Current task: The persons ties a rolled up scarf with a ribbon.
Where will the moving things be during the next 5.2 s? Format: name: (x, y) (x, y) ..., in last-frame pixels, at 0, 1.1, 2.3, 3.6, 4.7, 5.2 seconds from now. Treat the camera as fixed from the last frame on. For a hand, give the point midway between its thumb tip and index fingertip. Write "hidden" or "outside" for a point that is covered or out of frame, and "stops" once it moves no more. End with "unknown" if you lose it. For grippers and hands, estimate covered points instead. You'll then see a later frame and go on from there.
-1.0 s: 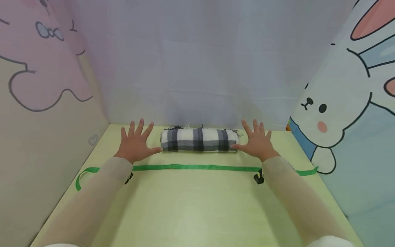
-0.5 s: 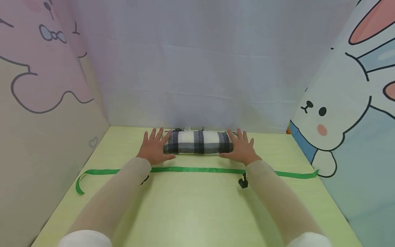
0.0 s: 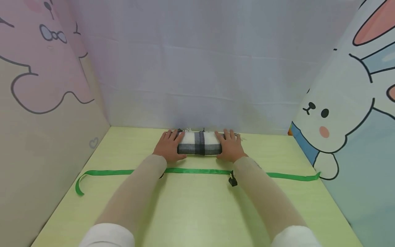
rolled plaid scarf: (200, 143) (200, 147) (197, 134) (208, 134) (202, 152) (200, 163)
left hand: (184, 144) (180, 148) (172, 130) (179, 118) (196, 116) (196, 131)
right hand: (214, 144) (216, 149) (222, 137) (234, 149) (199, 184) (193, 193)

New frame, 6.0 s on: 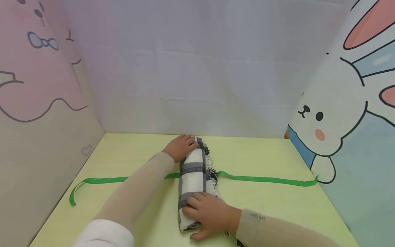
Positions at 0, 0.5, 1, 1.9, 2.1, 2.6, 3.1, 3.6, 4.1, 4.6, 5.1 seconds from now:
green ribbon: (221, 174) (221, 174) (221, 174) (221, 174) (221, 174) (221, 174) (173, 178) stops
left hand: (190, 148) (186, 159) (187, 174) (179, 170) (173, 168) (167, 175) (168, 178) (165, 179) (165, 183) (166, 182) (170, 182)
right hand: (186, 223) (195, 188) (195, 189) (204, 181) (214, 176) (222, 176) (221, 173) (225, 172) (222, 176) stops

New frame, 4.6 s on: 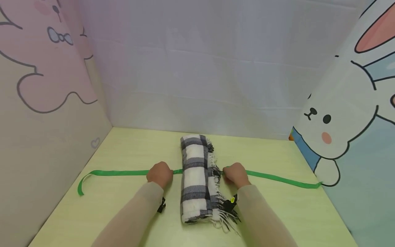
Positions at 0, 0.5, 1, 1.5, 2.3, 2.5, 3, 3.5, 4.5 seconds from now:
left hand: (169, 176) (173, 177) (176, 165) (172, 161) (178, 163) (176, 163) (173, 162) (176, 160) (152, 147)
right hand: (226, 175) (224, 174) (224, 171) (218, 168) (221, 164) (224, 162) (230, 158) (232, 156) (239, 148)

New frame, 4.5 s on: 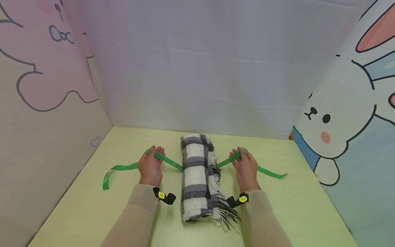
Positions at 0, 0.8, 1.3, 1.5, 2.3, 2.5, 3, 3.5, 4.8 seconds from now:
green ribbon: (180, 168) (180, 170) (181, 169) (192, 147) (200, 148) (199, 147) (204, 152) (201, 153) (198, 155)
left hand: (152, 146) (164, 142) (183, 144) (192, 148) (203, 154) (202, 152) (205, 152) (196, 144) (173, 147)
right hand: (239, 147) (226, 142) (213, 146) (209, 146) (201, 154) (201, 154) (202, 149) (215, 142) (224, 144)

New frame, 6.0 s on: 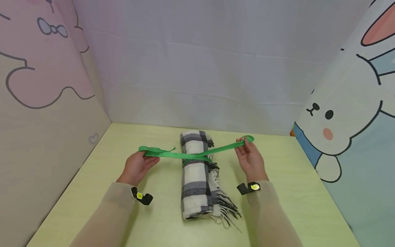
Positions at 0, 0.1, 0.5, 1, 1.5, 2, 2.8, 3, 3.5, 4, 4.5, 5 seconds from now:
left hand: (150, 150) (149, 152) (145, 154) (145, 156) (143, 158) (145, 158) (145, 161) (144, 162) (142, 160) (134, 158) (130, 160) (124, 158)
right hand: (245, 138) (246, 140) (252, 143) (249, 139) (249, 140) (239, 126) (245, 118) (253, 130) (253, 147) (259, 149) (265, 158) (268, 157)

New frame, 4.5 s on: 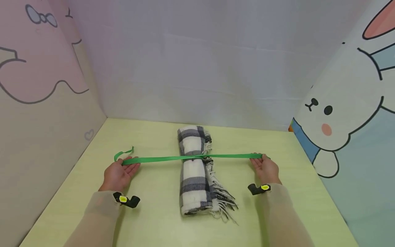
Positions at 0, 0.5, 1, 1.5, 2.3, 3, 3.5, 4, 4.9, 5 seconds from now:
left hand: (125, 157) (120, 155) (129, 150) (115, 157) (99, 160) (115, 156) (136, 159) (160, 170) (176, 159) (176, 157)
right hand: (262, 154) (266, 154) (260, 153) (269, 154) (278, 165) (264, 156) (244, 157) (219, 166) (215, 153) (214, 151)

